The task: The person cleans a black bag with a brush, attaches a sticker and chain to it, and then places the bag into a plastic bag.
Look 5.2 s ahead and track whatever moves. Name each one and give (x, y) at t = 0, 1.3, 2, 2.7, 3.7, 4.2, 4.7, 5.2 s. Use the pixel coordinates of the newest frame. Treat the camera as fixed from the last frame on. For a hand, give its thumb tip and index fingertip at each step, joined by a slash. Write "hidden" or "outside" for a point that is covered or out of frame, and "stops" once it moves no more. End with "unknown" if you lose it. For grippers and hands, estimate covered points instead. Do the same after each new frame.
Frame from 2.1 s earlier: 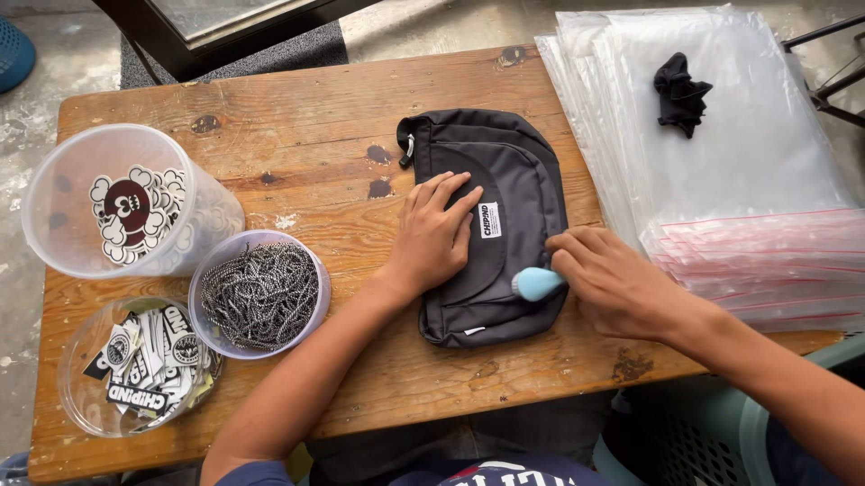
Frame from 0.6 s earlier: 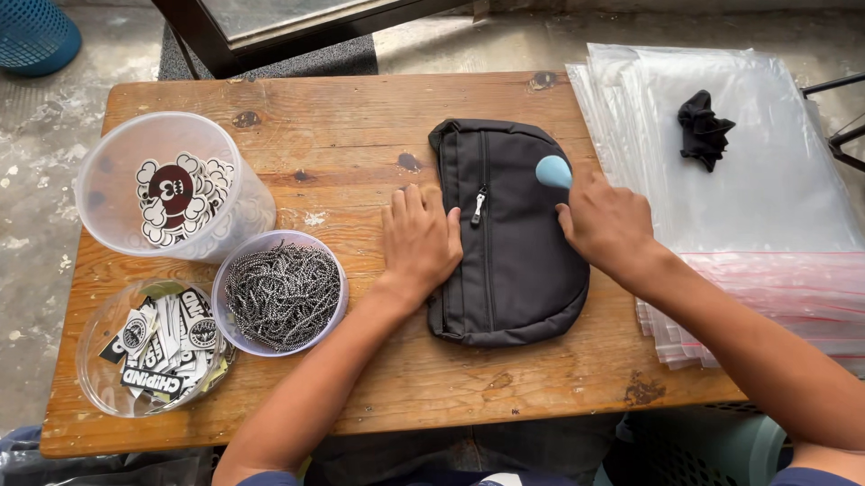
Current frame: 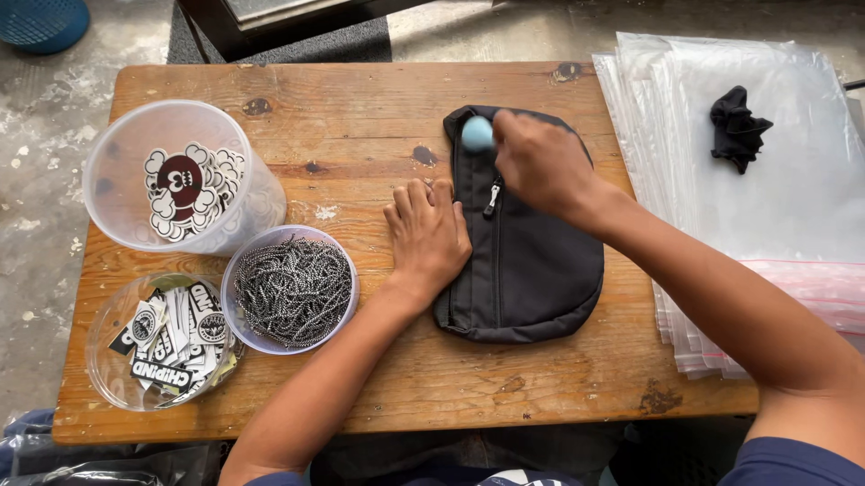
light blue brush: (485, 136) (519, 150) (625, 224) (559, 295) (510, 164) (506, 243) (560, 269) (518, 111)
left hand: (459, 207)/(445, 204) (468, 223)/(473, 185) (472, 228)/(481, 190) (468, 225)/(469, 189) (460, 225)/(469, 179) (457, 225)/(468, 194) (484, 230)/(485, 197) (470, 234)/(482, 197)
right hand: (502, 149)/(502, 142) (525, 165)/(528, 149) (625, 234)/(636, 231) (563, 312)/(570, 299) (517, 177)/(520, 160) (512, 261)/(516, 248) (578, 276)/(566, 265) (537, 120)/(543, 116)

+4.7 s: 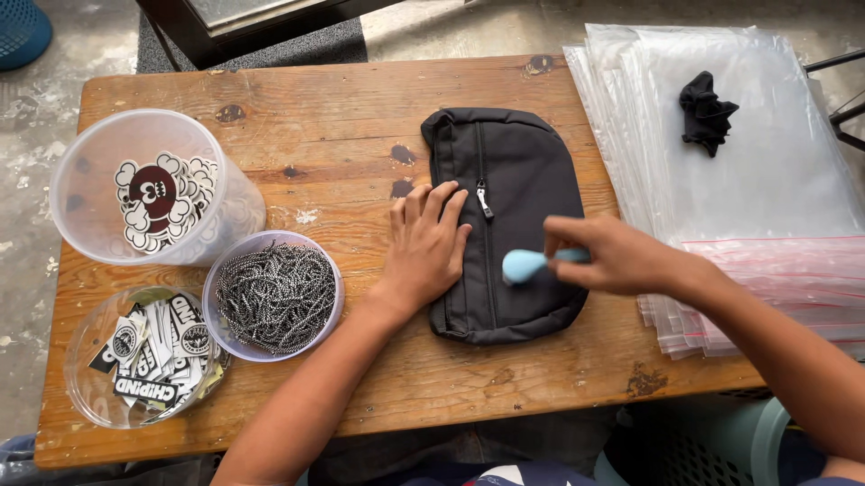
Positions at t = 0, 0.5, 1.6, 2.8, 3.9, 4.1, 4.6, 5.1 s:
light blue brush: (542, 261) (492, 106) (614, 175) (644, 302) (630, 375) (647, 310) (514, 219) (426, 190)
left hand: (466, 226)/(465, 194) (452, 232)/(462, 194) (465, 238)/(471, 205) (548, 227)/(598, 204) (557, 212)/(578, 206) (554, 235)/(602, 192) (413, 214)/(403, 184) (384, 227)/(388, 206)
right hand: (560, 267)/(548, 257) (512, 115)/(517, 111) (621, 194)/(625, 186) (645, 311)/(657, 303) (645, 379)/(634, 369) (647, 330)/(652, 311) (504, 242)/(528, 223) (446, 224)/(451, 201)

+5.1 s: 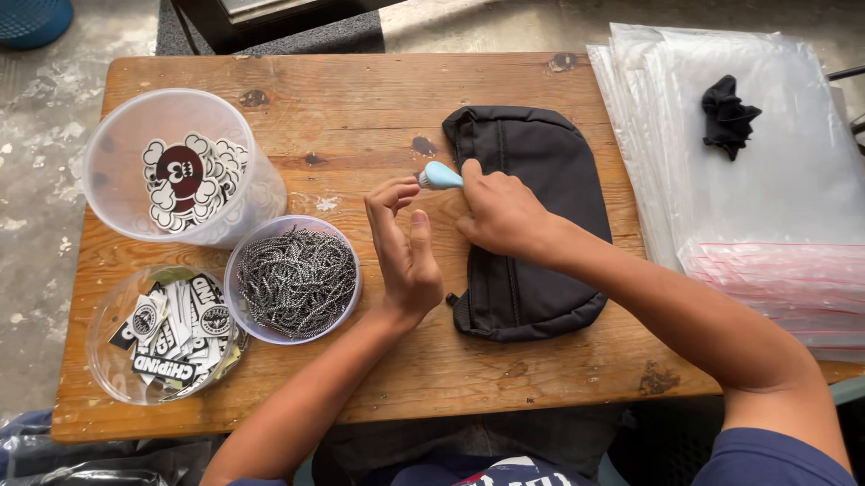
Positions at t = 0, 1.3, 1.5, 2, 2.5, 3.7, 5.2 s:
black zippered bag: (528, 224) (521, 233) stops
light blue brush: (450, 180) (551, 62) (535, 61) (565, 76) stops
skull and crossbones sticker tag: hidden hidden hidden hidden hidden (71, 271) (635, 265)
left hand: (413, 212)/(417, 192) (498, 267)/(507, 244) (489, 271)/(495, 249) (274, 261)/(282, 243) (178, 272)/(192, 263) (235, 205)/(179, 176) (549, 271)/(555, 241)
right hand: (467, 215)/(472, 192) (571, 83)/(561, 64) (552, 80)/(547, 64) (330, 253)/(328, 243) (292, 305)/(286, 298) (266, 165)/(297, 190) (581, 261)/(572, 260)

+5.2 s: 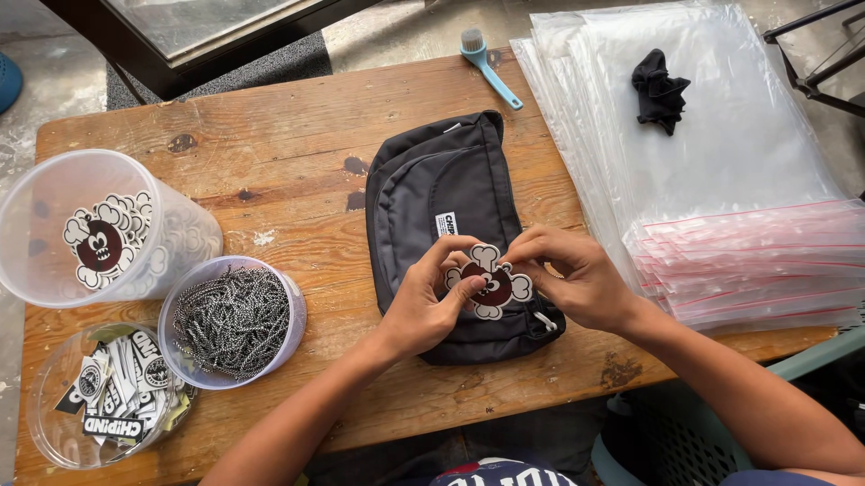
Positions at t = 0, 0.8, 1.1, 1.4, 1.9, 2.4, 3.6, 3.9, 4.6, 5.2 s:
skull and crossbones sticker tag: (488, 282) (481, 290) (487, 304) (481, 301) (475, 291) stops
black and white tag chain: hidden (516, 266) (518, 276) (520, 278) (521, 283) (530, 283) hidden hidden hidden hidden
left hand: (482, 278)/(484, 246) (477, 279)/(482, 245) (474, 276)/(488, 248) (471, 280)/(488, 250) (502, 309)/(540, 240) (530, 293)/(541, 272) (534, 286)/(535, 284) (533, 293)/(538, 295) (530, 287)/(541, 290) (534, 285)/(544, 288)
right hand: (510, 263)/(499, 264) (530, 252)/(524, 252) (538, 262)/(537, 266) (551, 267)/(548, 267) (541, 279)/(537, 277) (542, 281)/(542, 268) (535, 323)/(547, 314) (549, 293)/(554, 292) (549, 270)/(560, 272) (549, 266)/(561, 272)

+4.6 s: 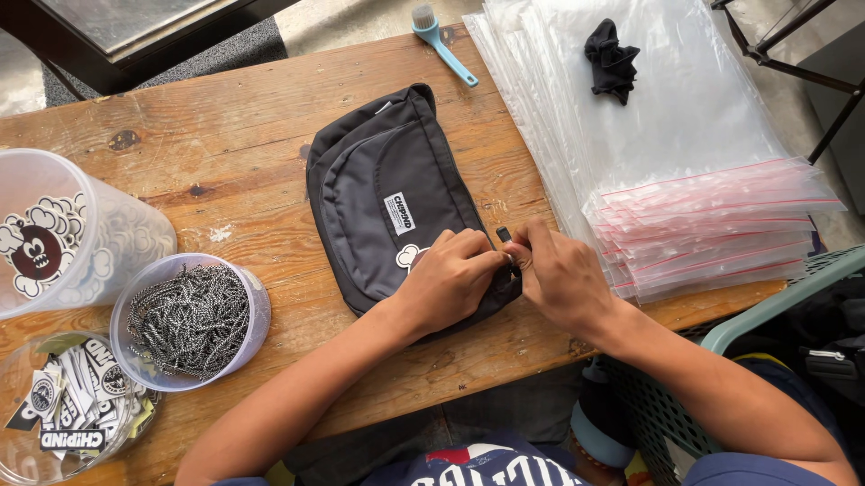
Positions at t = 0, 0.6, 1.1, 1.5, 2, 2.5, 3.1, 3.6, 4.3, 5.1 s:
skull and crossbones sticker tag: (411, 258) (411, 258) (411, 258) (411, 258) (411, 258) (446, 274) (439, 275) (449, 290) (465, 274) (467, 271)
black and white tag chain: hidden hidden hidden hidden hidden (488, 265) (487, 263) (494, 268) (498, 243) (494, 243)
left hand: (492, 262)/(503, 264) (496, 260)/(506, 262) (509, 259)/(509, 265) (509, 259)/(509, 265) (504, 255)/(506, 261) (468, 250)/(493, 243) (418, 271)/(431, 239) (461, 266)/(481, 274) (491, 248)/(496, 243) (491, 252)/(481, 232)
right hand: (510, 243)/(521, 245) (508, 239)/(520, 244) (506, 254)/(514, 252) (516, 276)/(524, 275) (505, 284)/(518, 288) (513, 270)/(518, 275) (513, 264)/(518, 272) (504, 255)/(500, 259) (500, 239)/(493, 225) (495, 252)/(511, 218)

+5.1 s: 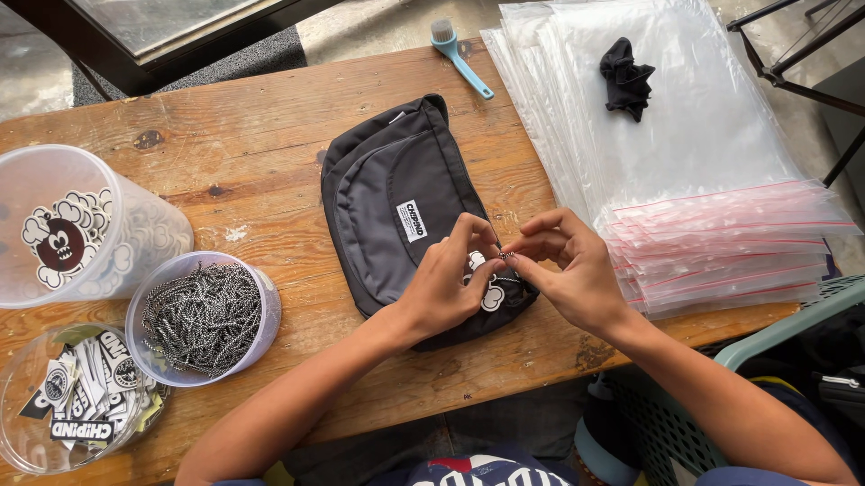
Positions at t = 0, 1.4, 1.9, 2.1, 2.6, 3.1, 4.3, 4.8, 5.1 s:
left hand: (501, 263)/(493, 243) (503, 267)/(493, 243) (503, 267)/(496, 250) (501, 269)/(497, 255) (499, 259)/(497, 247) (501, 246)/(510, 252) (502, 255)/(508, 254) (501, 252)/(506, 255) (502, 256)/(506, 262)
right hand: (506, 263)/(522, 230) (509, 255)/(503, 246) (512, 255)/(500, 250) (509, 263)/(501, 259) (509, 257)/(509, 256) (510, 248)/(511, 247) (518, 249)/(517, 260) (513, 252)/(511, 248) (515, 256)/(515, 259)

